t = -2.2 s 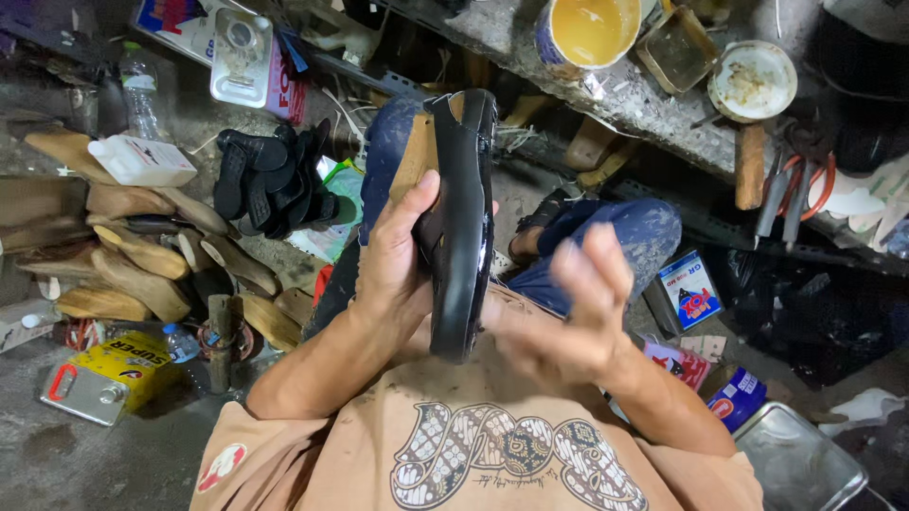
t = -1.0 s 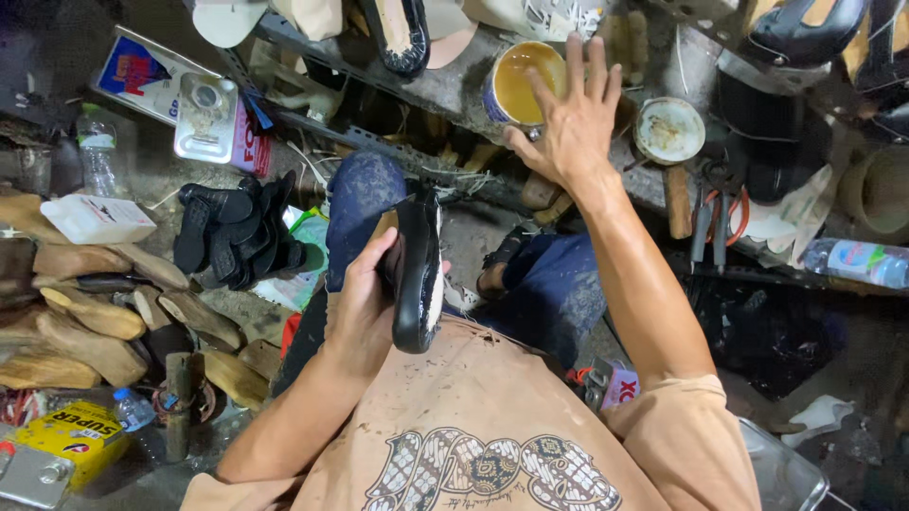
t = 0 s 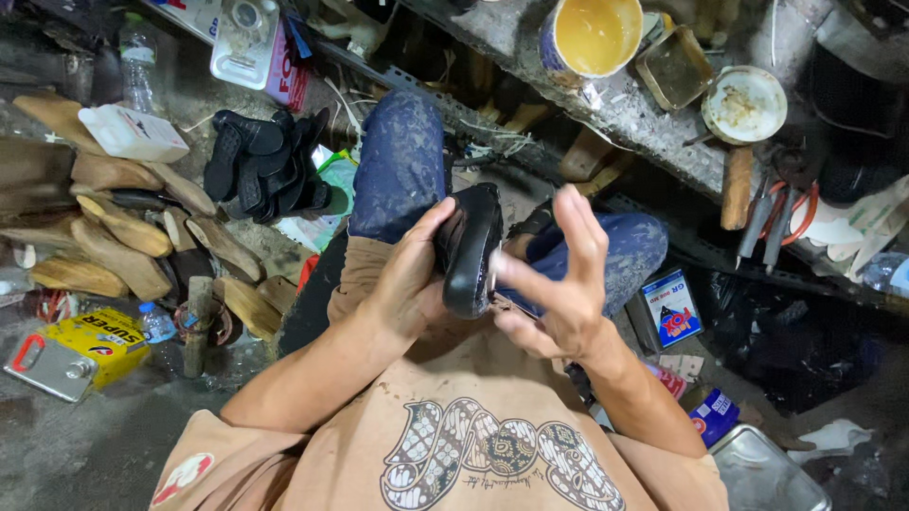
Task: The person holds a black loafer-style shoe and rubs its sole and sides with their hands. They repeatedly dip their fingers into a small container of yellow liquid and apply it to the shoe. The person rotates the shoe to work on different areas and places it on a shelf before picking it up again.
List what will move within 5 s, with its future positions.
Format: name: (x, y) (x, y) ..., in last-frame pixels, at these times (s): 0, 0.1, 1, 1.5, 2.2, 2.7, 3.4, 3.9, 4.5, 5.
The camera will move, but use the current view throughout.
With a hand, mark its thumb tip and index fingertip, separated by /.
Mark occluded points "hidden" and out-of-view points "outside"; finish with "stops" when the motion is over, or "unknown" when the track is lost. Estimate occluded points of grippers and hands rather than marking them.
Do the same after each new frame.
black loafer on wooden last: (470, 248) (472, 249) (464, 258) (460, 255) (469, 257) (470, 260) (469, 262) (475, 269) (463, 252) (478, 222)
left hand: (462, 216)/(468, 214) (463, 223)/(471, 215) (461, 218)/(471, 230) (456, 218)/(468, 233) (448, 211)/(453, 215) (448, 216)/(455, 218) (460, 226)/(473, 233) (455, 228)/(476, 233) (447, 202)/(463, 213) (447, 185)/(444, 190)
right hand: (502, 329)/(494, 274) (496, 342)/(484, 270) (505, 331)/(490, 340) (482, 313)/(479, 320) (509, 387)/(484, 326) (504, 368)/(483, 300) (504, 365)/(498, 318) (525, 296)/(550, 228) (520, 286)/(541, 223) (562, 320)/(560, 255)

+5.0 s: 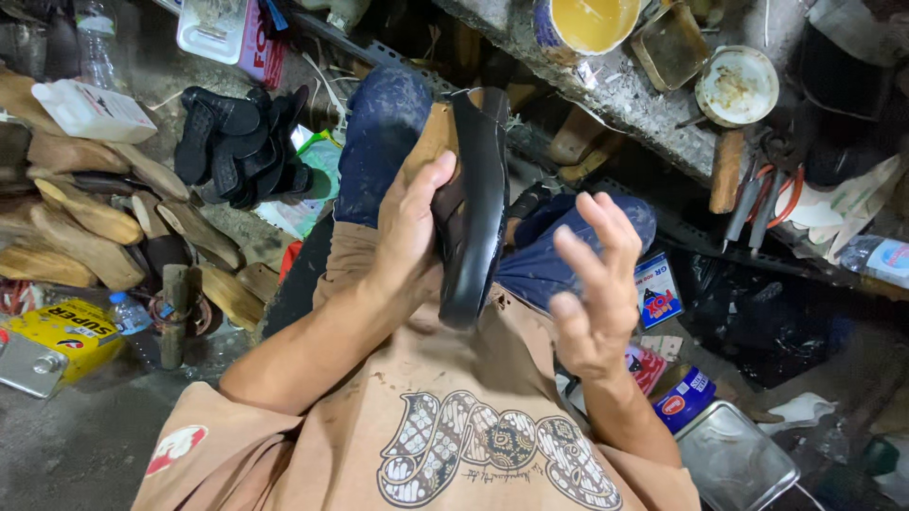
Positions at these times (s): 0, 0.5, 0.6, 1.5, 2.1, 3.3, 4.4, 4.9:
black loafer on wooden last: (470, 206) (468, 209) (469, 210) (462, 209) (460, 222) (418, 194) (429, 196) (437, 178)
left hand: (438, 167)/(434, 172) (443, 174)/(438, 171) (441, 173)/(436, 170) (444, 166)/(454, 178) (459, 188)/(471, 200) (389, 155)/(453, 158) (391, 162)/(459, 168) (385, 145)/(460, 163)
right hand: (561, 308)/(560, 241) (498, 361)/(483, 315) (497, 353)/(485, 306) (554, 287)/(546, 268) (619, 211)/(678, 182) (549, 79)/outside (467, 282)/(448, 212) (475, 294)/(445, 241)

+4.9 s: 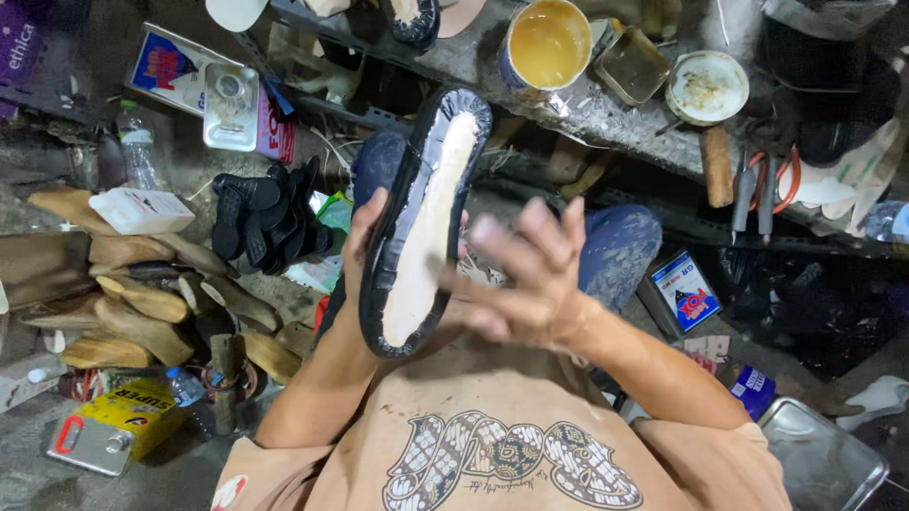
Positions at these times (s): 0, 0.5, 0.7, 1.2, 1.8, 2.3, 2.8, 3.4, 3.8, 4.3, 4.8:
black loafer on wooden last: (425, 223) (411, 205) (405, 208) (405, 201) (426, 204) (434, 213) (438, 246) (438, 219) (406, 225) (389, 228) (415, 261)
left hand: (376, 202)/(443, 207) (375, 181)/(433, 175) (371, 182)/(423, 176) (369, 176)/(425, 172) (386, 179)/(453, 193) (399, 190)/(455, 199) (397, 231)/(435, 201) (399, 208)/(472, 208) (369, 202)/(434, 196) (348, 208)/(425, 206) (369, 237)/(451, 243)
right hand: (470, 321)/(437, 277) (523, 196)/(497, 156) (532, 125)/(550, 32) (545, 136)/(575, 112) (456, 346)/(428, 298) (498, 355)/(435, 325) (505, 232)/(473, 165) (428, 352)/(396, 290) (538, 124)/(565, 41) (560, 131)/(578, 88) (515, 248)/(488, 203)

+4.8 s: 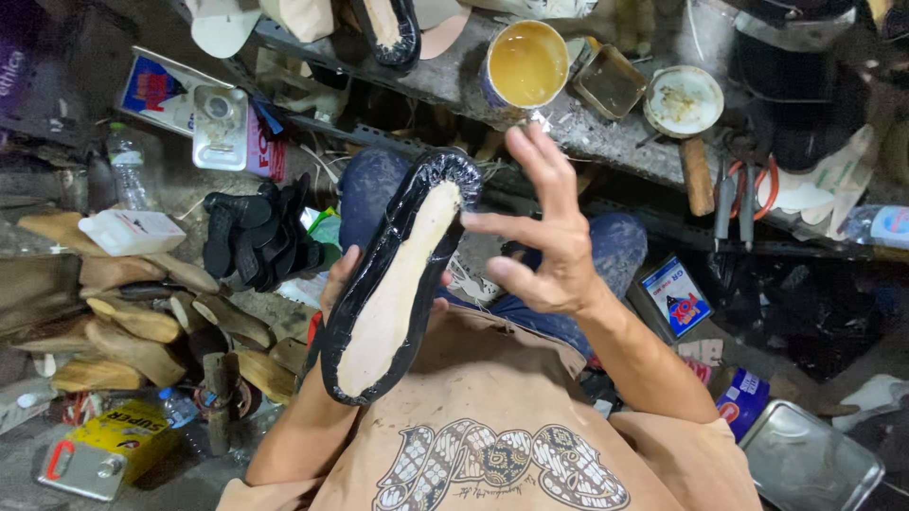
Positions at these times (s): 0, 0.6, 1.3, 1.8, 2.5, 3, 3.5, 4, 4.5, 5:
black loafer on wooden last: (399, 277) (392, 242) (381, 205) (413, 231) (457, 286) (375, 241) (472, 295) (467, 299) (427, 273) (627, 135)
left hand: (353, 255)/(434, 258) (343, 221)/(431, 220) (324, 197)/(381, 172) (369, 212)/(436, 207) (422, 235)/(502, 270) (313, 254)/(364, 192) (410, 287)/(456, 267) (394, 301)/(452, 267) (357, 252)/(408, 237) (499, 53)/(529, 70)
right hand: (493, 263)/(466, 218) (449, 396)/(420, 354) (431, 384)/(415, 326) (494, 375)/(450, 310) (574, 177)/(610, 133) (519, 225)/(544, 178) (547, 332)/(554, 292) (535, 334)/(538, 299) (522, 289)/(569, 226) (565, 281)/(723, 251)

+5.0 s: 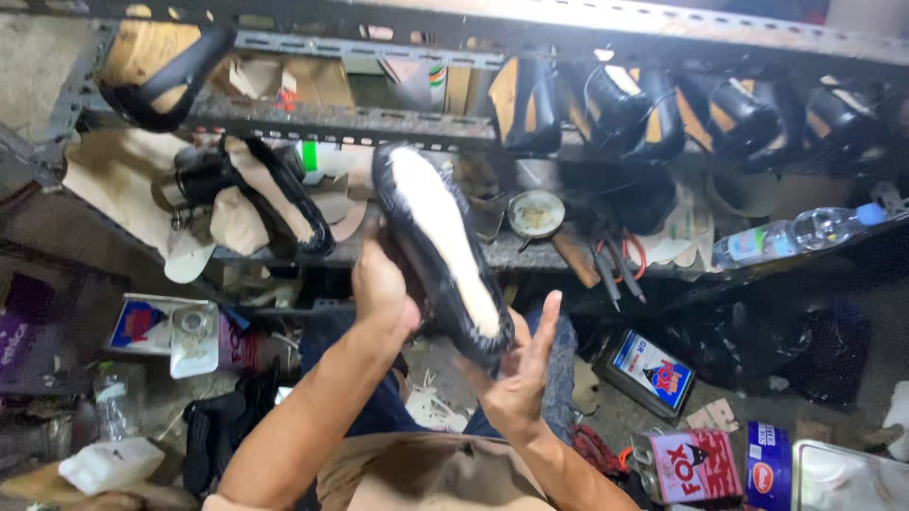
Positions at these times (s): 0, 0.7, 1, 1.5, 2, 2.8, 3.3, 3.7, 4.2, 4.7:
black loafer on wooden last: (440, 253) (489, 94) (490, 100) (511, 151) stops
black loafer on wooden last: (163, 71) (163, 71) (163, 71) (165, 61) (174, 191) (280, 415) (342, 417) (367, 429) stops
left hand: (373, 227)/(399, 230) (466, 82)/(462, 73) (458, 98)/(454, 88) (156, 62)/(130, 62) (124, 235)/(192, 208) (226, 402)/(304, 372) (347, 469)/(350, 366) (368, 491)/(371, 380) (354, 485)/(373, 385) (356, 478)/(372, 382)
right hand: (460, 365)/(562, 307) (467, 127)/(568, 87) (478, 158)/(581, 107) (539, 336)/(576, 294) (473, 317)/(491, 268) (423, 264)/(414, 222) (414, 428)/(399, 355) (415, 460)/(394, 400) (437, 418)/(408, 376) (427, 458)/(405, 408)

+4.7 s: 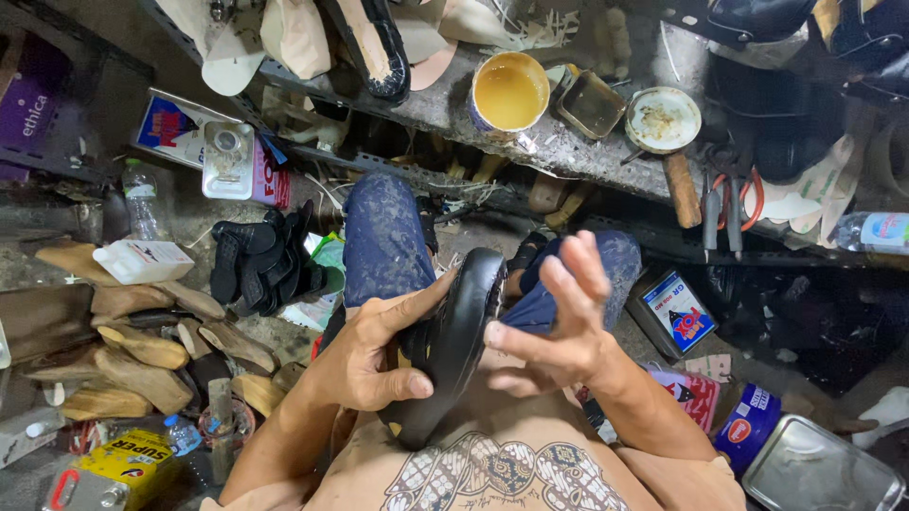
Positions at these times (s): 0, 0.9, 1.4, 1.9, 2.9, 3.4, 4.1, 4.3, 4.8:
black loafer on wooden last: (450, 348) (459, 337) (450, 332) (433, 329) (421, 336) stops
left hand: (427, 390)/(452, 284) (457, 369)/(474, 258) (438, 339)/(462, 242) (433, 310)/(447, 236) (418, 298)/(433, 239) (414, 295)/(425, 246) (415, 297)/(423, 246) stops
right hand: (502, 385)/(494, 329) (533, 367)/(505, 293) (507, 374)/(485, 320) (490, 380)/(467, 335) (475, 417)/(455, 365) (471, 421)/(450, 372) (472, 445)/(445, 396) (480, 433)/(448, 390) (481, 376)/(463, 330)

